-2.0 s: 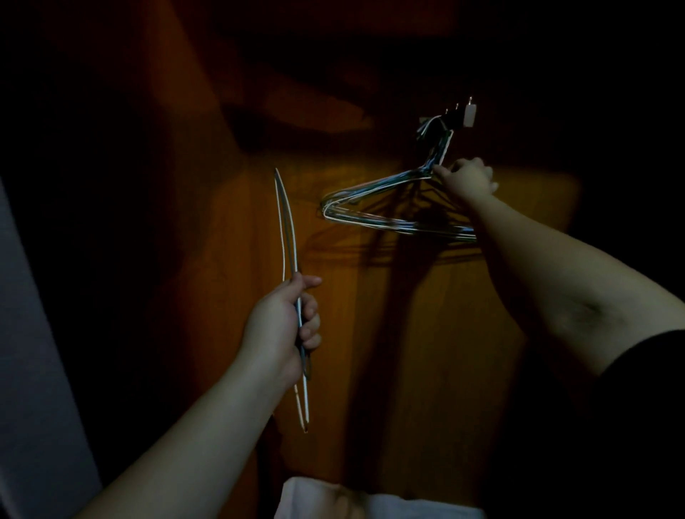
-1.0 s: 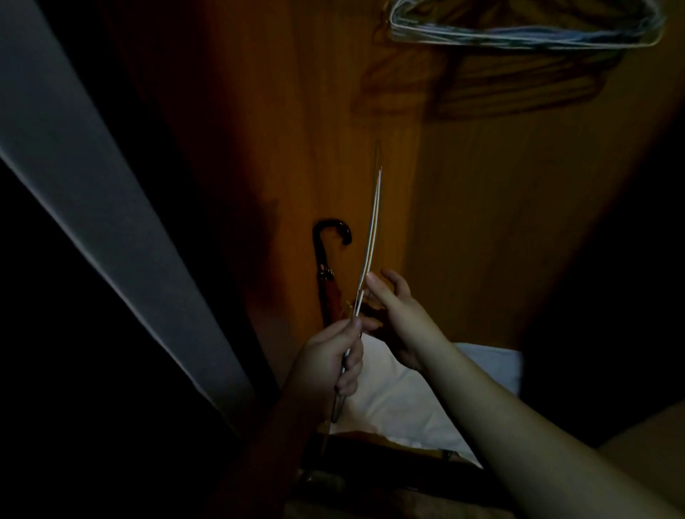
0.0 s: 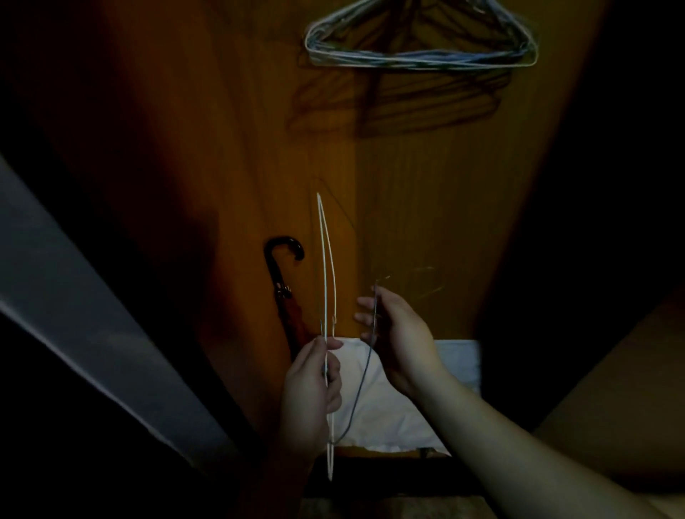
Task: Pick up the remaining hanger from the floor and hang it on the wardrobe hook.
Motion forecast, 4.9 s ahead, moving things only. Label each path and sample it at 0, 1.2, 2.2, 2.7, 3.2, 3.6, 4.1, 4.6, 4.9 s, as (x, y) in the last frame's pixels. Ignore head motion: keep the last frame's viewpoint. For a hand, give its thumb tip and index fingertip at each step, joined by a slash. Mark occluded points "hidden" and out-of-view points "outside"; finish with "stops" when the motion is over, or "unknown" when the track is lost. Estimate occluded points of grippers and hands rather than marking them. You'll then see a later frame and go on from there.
white wire hanger: (327, 332) (340, 267) (270, 176) (247, 178) (265, 167) (237, 198) (256, 221) (271, 222) (261, 211)
dark green wire hanger: (353, 310) (394, 247) (385, 186) (360, 165) (337, 180) (344, 192) (347, 197) (388, 169) (441, 115)
left hand: (321, 338)/(342, 345) (330, 275)/(351, 282) (246, 209)/(270, 225) (269, 176)/(285, 183) (271, 177)/(293, 190) (263, 200)/(284, 214) (277, 210)/(296, 222) (279, 195)/(297, 201) (265, 177)/(292, 182)
right hand: (382, 291)/(370, 286) (415, 180)/(404, 189) (403, 135)/(400, 144) (388, 100)/(392, 135) (364, 120)/(365, 152) (376, 113)/(378, 140) (373, 127)/(373, 154) (414, 95)/(409, 121) (488, 43)/(481, 67)

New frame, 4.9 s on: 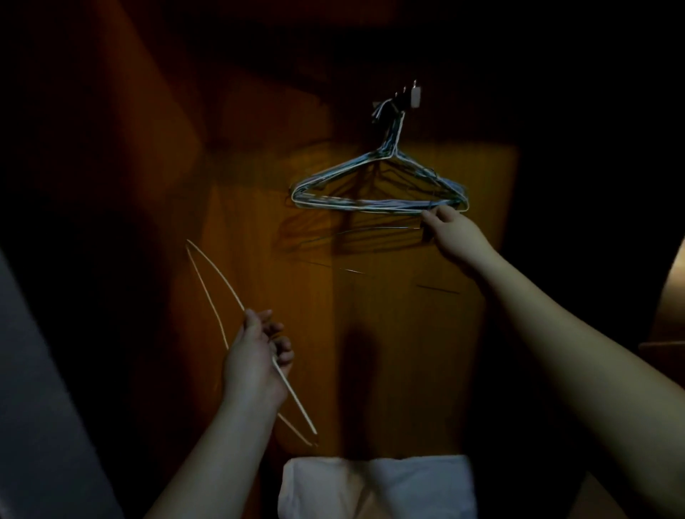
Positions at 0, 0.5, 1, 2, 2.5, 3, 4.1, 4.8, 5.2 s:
white wire hanger: (244, 337) (276, 288) (279, 264) (284, 272) (287, 269) (283, 287) (309, 398) (389, 347) (383, 286)
dark green wire hanger: (396, 255) (420, 195) (403, 161) (384, 182) (383, 182) (380, 187) hidden hidden hidden
left hand: (250, 307)/(274, 310) (271, 248)/(291, 252) (278, 228)/(296, 232) (283, 239)/(301, 243) (287, 239)/(303, 243) (286, 258)/(302, 262) (280, 405)/(298, 413) (318, 379)/(331, 393) (283, 311)/(294, 325)
right hand: (425, 210)/(422, 224) (440, 158)/(435, 168) (422, 127)/(417, 132) (394, 141)/(392, 148) (395, 139)/(397, 152) (395, 143)/(401, 152) (342, 384)/(330, 380) (360, 308)/(357, 313) (406, 241)/(412, 225)

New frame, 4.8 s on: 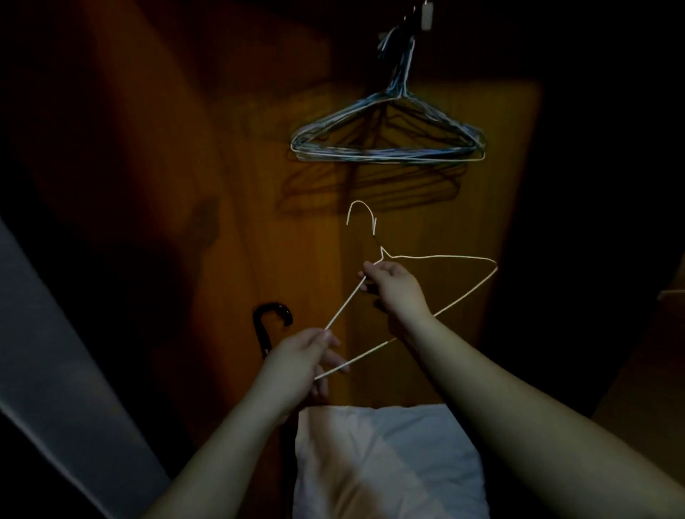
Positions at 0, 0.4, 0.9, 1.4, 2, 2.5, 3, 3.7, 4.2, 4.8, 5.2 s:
white wire hanger: (396, 300) (390, 238) (420, 141) (413, 120) (398, 137) (393, 143) (390, 143) (389, 142) (388, 140) (394, 146) (394, 146)
left hand: (325, 331)/(338, 345) (287, 265)/(299, 278) (303, 145)/(315, 152) (320, 117)/(324, 124) (314, 138)/(319, 144) (306, 148)/(310, 153) (304, 151)/(287, 149) (315, 141)/(305, 125) (302, 146)/(305, 136) (314, 177)/(312, 168) (418, 299)/(410, 293)
right hand: (367, 261)/(364, 266) (415, 188)/(422, 171) (442, 85)/(435, 94) (432, 68)/(431, 80) (410, 93)/(410, 105) (406, 105)/(414, 111) (402, 103)/(415, 102) (408, 103)/(419, 103) (407, 101)/(418, 100) (412, 156)/(418, 151) (469, 312)/(474, 306)

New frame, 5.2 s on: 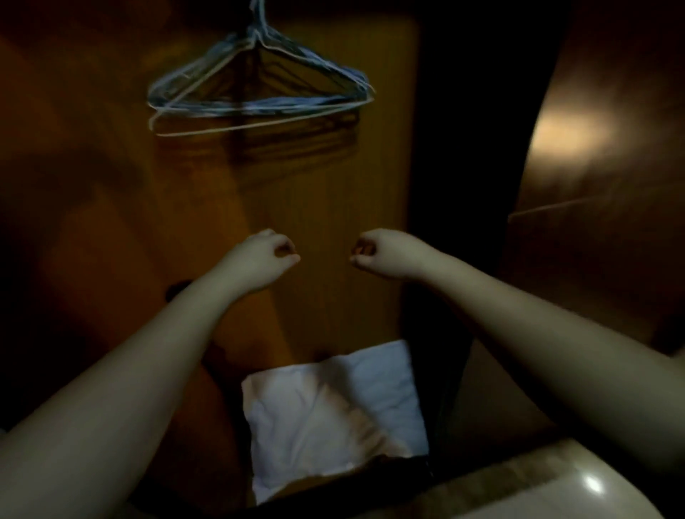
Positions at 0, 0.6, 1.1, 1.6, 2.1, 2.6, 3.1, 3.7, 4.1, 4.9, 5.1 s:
left hand: (299, 252)/(295, 247) (614, 397)/(597, 383) outside outside outside outside outside outside outside outside outside
right hand: (349, 257)/(358, 250) outside outside outside outside outside outside outside outside outside outside

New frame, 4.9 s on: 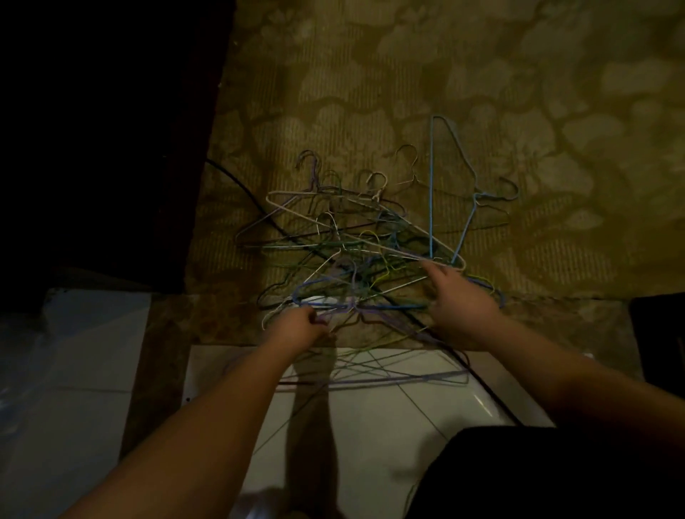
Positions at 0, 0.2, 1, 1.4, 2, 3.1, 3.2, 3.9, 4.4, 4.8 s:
bunch of purple and green hangers: (353, 345) (341, 323) (295, 288) (299, 272) (314, 268) (293, 266) (292, 265) (304, 279) (290, 277) (280, 265)
left hand: (325, 323)/(314, 325) (305, 297)/(303, 299) (251, 281)/(248, 292) (254, 271)/(257, 274) (256, 260)/(261, 255) (236, 255)/(243, 273) (229, 257)/(244, 278) (264, 289)/(256, 286) (240, 271)/(238, 269) (219, 251)/(221, 249)
right hand: (431, 304)/(421, 259) (424, 278)/(416, 250) (437, 245)/(421, 250) (458, 212)/(429, 206) (461, 214)/(453, 232) (439, 239)/(440, 181) (447, 248)/(445, 189) (398, 294)/(376, 241) (335, 243)/(336, 233) (324, 204)/(322, 198)

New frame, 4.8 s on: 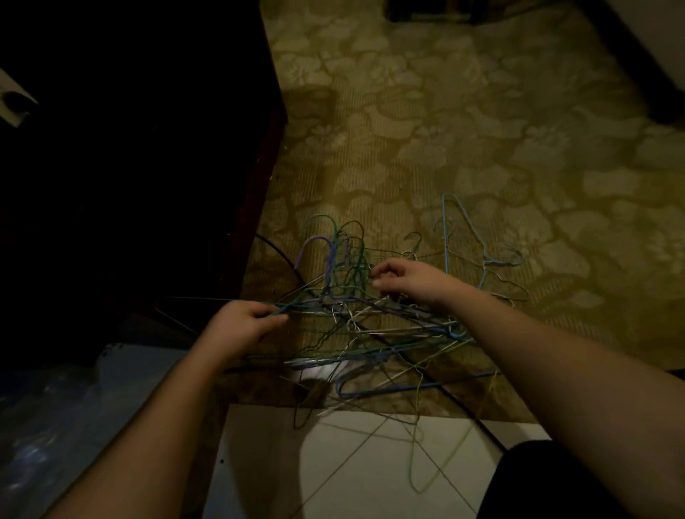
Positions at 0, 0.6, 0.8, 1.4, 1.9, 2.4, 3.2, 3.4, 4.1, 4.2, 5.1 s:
bunch of purple and green hangers: (334, 330) (343, 322) (346, 321) (356, 305) (391, 299) (370, 333) (326, 315) (322, 309) (310, 283) (312, 283) (111, 166)
pale pink wire hanger: (417, 303) (417, 303) (417, 303) (417, 303) (417, 303) (417, 303) (417, 303) (429, 298) (427, 279) (432, 261) hidden
left hand: (286, 316)/(285, 315) (300, 304)/(294, 314) (309, 303)/(301, 319) (310, 287)/(309, 286) (334, 261)/(327, 270) (362, 328)/(354, 334) (339, 283)/(334, 298) (335, 282)/(331, 299) (315, 254)/(314, 271) (317, 251)/(315, 268) outside/(262, 58)
right hand: (371, 281)/(368, 276) (366, 314)/(369, 297) (372, 324)/(380, 305) (385, 277)/(390, 282) (417, 272)/(419, 276) (400, 295)/(400, 300) (448, 333)/(441, 317) (434, 337)/(427, 325) (438, 306)/(432, 299) (449, 290)/(439, 280) (630, 245)/(535, 218)

